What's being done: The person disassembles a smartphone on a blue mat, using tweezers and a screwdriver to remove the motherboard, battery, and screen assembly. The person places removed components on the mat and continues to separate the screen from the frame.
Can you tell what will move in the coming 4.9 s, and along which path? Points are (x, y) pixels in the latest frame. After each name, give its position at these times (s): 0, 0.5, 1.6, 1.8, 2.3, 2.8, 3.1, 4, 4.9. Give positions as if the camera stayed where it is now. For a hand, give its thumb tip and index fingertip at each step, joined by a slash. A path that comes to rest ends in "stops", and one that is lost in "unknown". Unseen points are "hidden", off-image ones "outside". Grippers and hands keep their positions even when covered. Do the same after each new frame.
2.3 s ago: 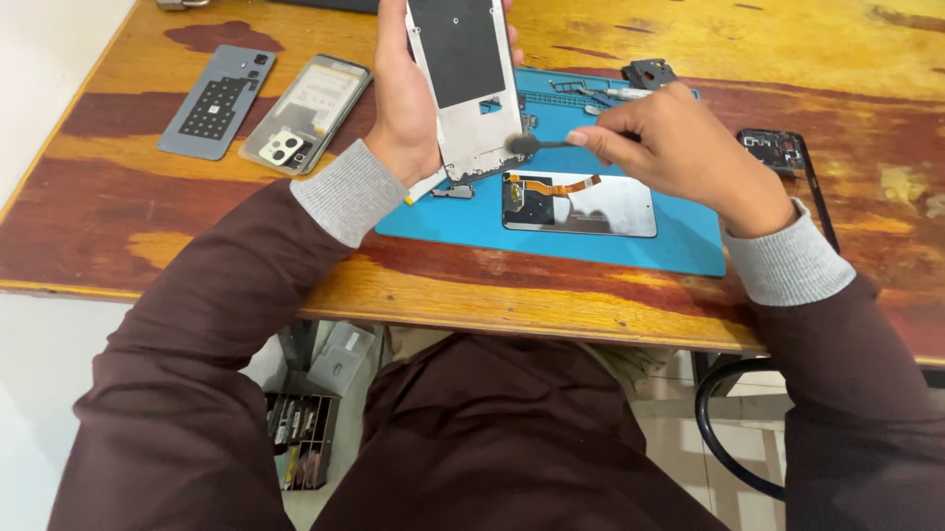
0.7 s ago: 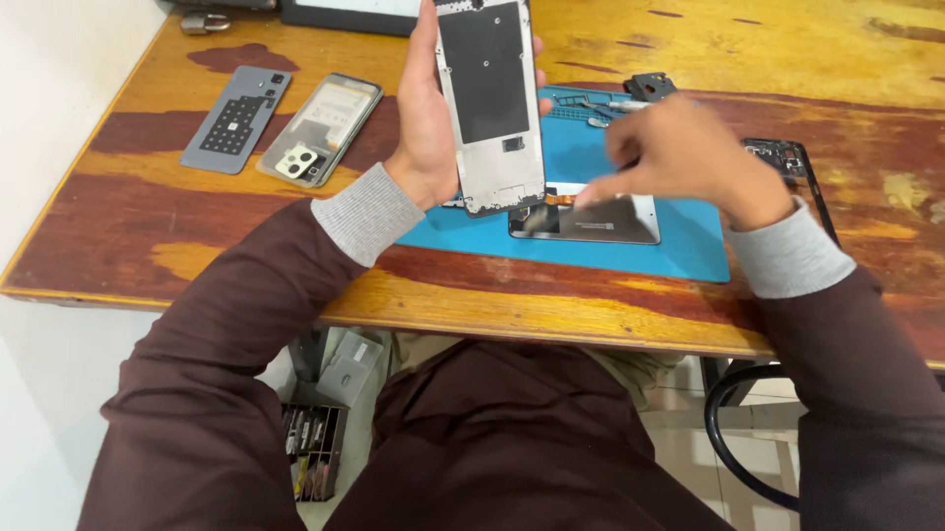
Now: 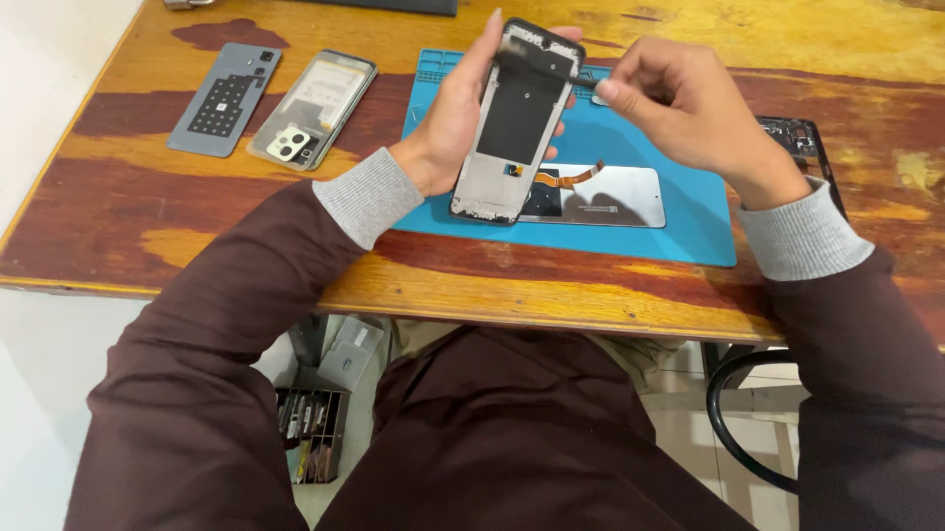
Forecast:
black cleaning brush: (588, 83) (587, 130) (566, 122) (607, 86) (595, 72) (594, 76) (586, 96) (581, 106) (585, 115)
left hand: (491, 19)/(575, 32) (496, 26)/(575, 27) (480, 22)/(577, 35) (484, 32)/(576, 37) (469, 21)/(574, 36) (464, 33)/(584, 49) (464, 52)/(569, 53) (465, 46)/(571, 33) (469, 44)/(562, 80)
right hand: (608, 93)/(618, 100) (594, 137)/(610, 143) (576, 136)/(596, 144) (607, 89)/(621, 96) (611, 81)/(634, 101) (605, 83)/(639, 109) (602, 96)/(627, 111) (592, 117)/(629, 135) (587, 123)/(622, 143)

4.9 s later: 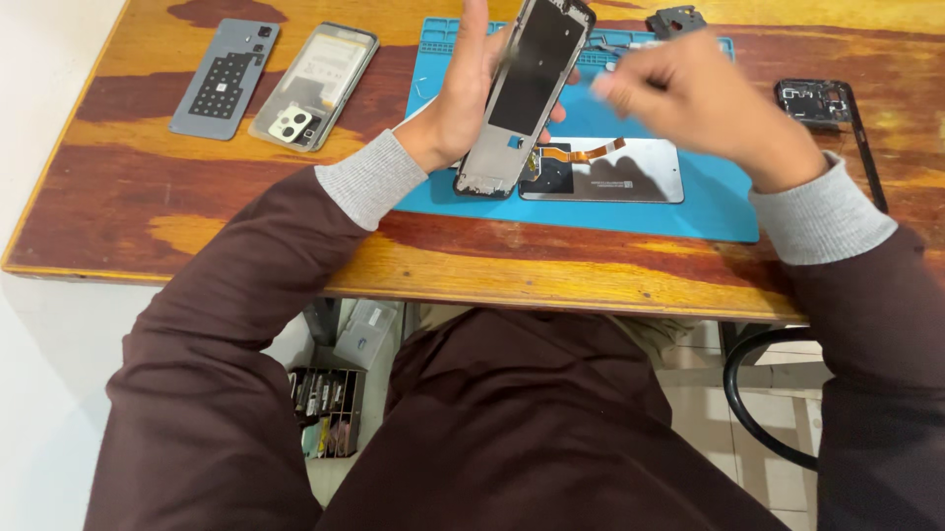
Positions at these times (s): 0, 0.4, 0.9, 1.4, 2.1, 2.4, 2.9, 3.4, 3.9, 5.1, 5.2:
phone midframe, silver with black panel: (524, 94) (523, 93) (519, 98) (518, 91) (498, 72) (474, 46) (487, 66) stops
black cleaning brush: (595, 84) (591, 78) (562, 117) (617, 89) (667, 52) (647, 96) (646, 112) stops
blue pry tool with metal tip: hidden hidden (625, 61) (625, 61) (625, 61) (625, 61) (625, 61) (546, 103) (547, 99) (542, 121) (540, 120)
left hand: (467, 7)/(572, 45) (461, 12)/(569, 26) (466, 23)/(562, 31) (475, 23)/(567, 43) (477, 1)/(536, 43) outside/(503, 24) outside/(528, 35) (448, 4)/(517, 43) (454, 9)/(518, 43) outside/(520, 37) outside/(518, 39)
right hand: (599, 92)/(637, 113) (596, 87)/(634, 110) (586, 128)/(624, 137) (629, 93)/(663, 85) (673, 54)/(708, 56) (662, 70)/(684, 74) (666, 36)/(665, 32) (567, 107)/(545, 91) (578, 106)/(546, 89) (570, 124)/(538, 110) (564, 124)/(536, 110)

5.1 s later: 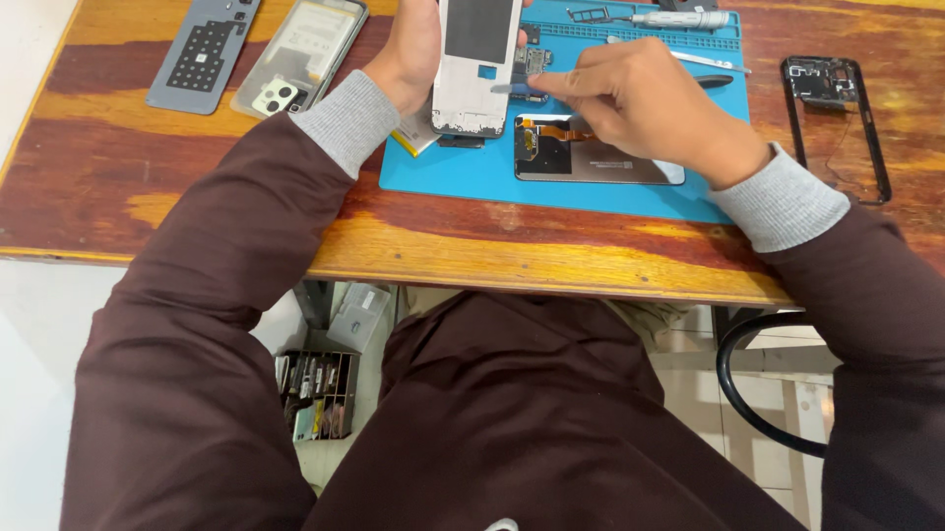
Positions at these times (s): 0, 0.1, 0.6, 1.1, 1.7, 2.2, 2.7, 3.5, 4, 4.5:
blue pry tool with metal tip: (540, 91) (539, 90) (543, 64) (541, 74) (545, 74) (549, 69) (551, 65) (546, 79) (554, 69) (554, 73)
left hand: outside/(517, 4) outside/(514, 6) outside/(515, 13) outside/(515, 23) outside/(514, 24) outside/(503, 15) outside/(518, 24) outside/(513, 17) unknown
right hand: (569, 99)/(534, 83) (562, 99)/(533, 83) (581, 79)/(544, 60) (572, 86)/(538, 70) (573, 84)/(545, 66) (581, 83)/(546, 64) (583, 77)/(554, 59) (565, 93)/(540, 67) (573, 81)/(555, 61) (571, 85)/(551, 63)

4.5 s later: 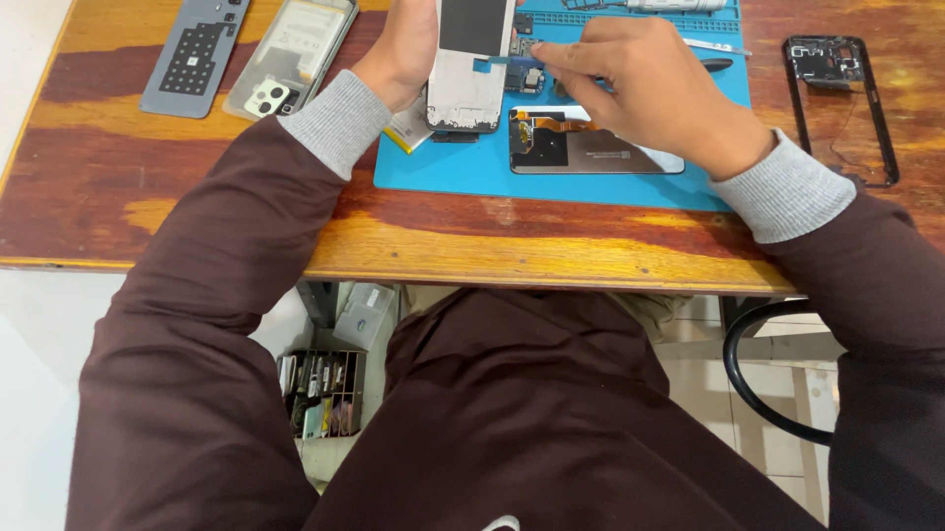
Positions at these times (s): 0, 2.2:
right hand: (563, 75)/(541, 53) (550, 88)/(554, 73)

